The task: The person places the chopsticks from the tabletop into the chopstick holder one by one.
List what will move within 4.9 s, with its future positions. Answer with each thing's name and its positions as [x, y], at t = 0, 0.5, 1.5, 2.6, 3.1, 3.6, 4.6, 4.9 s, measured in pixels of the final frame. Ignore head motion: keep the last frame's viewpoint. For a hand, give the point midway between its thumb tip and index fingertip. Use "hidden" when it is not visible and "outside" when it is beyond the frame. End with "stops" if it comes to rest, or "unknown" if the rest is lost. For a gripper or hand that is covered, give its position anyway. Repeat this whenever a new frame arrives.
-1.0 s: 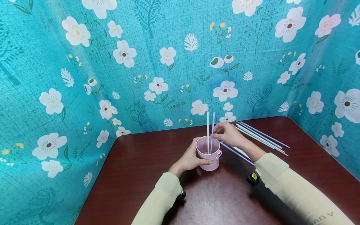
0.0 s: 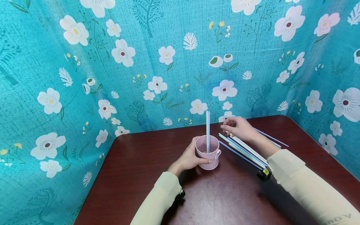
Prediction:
right hand: [225, 128] [235, 129] [245, 138] [249, 142] [249, 142] [249, 144] [253, 146] [254, 144]

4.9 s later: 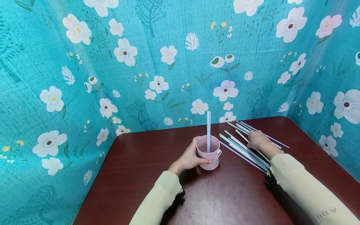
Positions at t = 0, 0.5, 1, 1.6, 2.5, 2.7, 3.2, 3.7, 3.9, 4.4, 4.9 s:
pale pink chopstick: [252, 146] [249, 142] [248, 136] [245, 132] [236, 121] [234, 119] [232, 114] [229, 110] [225, 109] [218, 110] [213, 119]
right hand: [255, 145] [251, 142] [247, 135] [244, 128] [237, 118] [236, 116] [233, 111] [230, 107] [227, 106] [221, 108] [216, 114]

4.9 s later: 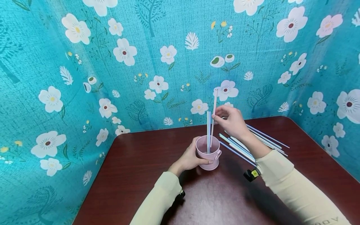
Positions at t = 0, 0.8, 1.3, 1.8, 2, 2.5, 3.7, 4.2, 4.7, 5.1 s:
pale pink chopstick: [213, 119] [213, 124] [213, 128] [213, 129] [213, 130] [212, 132] [209, 132] stops
right hand: [216, 115] [216, 121] [216, 124] [217, 126] [217, 128] [217, 131] [215, 132] [218, 131] [229, 128] [235, 128]

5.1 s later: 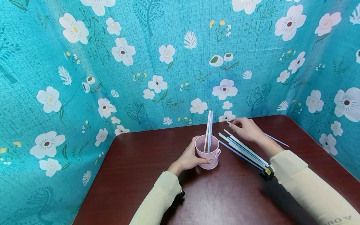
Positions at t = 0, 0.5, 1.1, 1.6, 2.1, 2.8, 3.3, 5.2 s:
right hand: [234, 127] [241, 134] [246, 141] [246, 142] [246, 142] [247, 145] [247, 144] [251, 146]

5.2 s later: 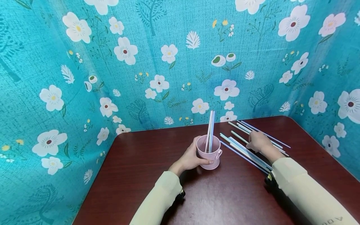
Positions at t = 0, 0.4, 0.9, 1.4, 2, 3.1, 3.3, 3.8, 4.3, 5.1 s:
pale green chopstick: [252, 147] [252, 144] [251, 140] [249, 132] [239, 118] [235, 109] [233, 111] [227, 118] [225, 121] [220, 128]
right hand: [252, 147] [251, 144] [248, 134] [248, 124] [242, 115] [239, 104] [237, 107] [232, 113] [230, 116] [224, 125]

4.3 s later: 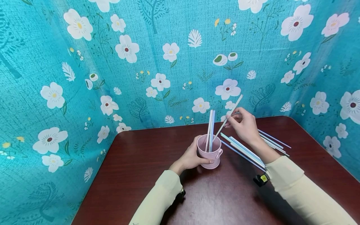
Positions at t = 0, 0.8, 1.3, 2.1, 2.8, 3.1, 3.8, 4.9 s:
pale green chopstick: [227, 121] [221, 128] [219, 130] [215, 131] stops
right hand: [232, 116] [225, 125] [223, 128] [220, 133] [233, 130] [239, 133] [245, 140] [248, 144]

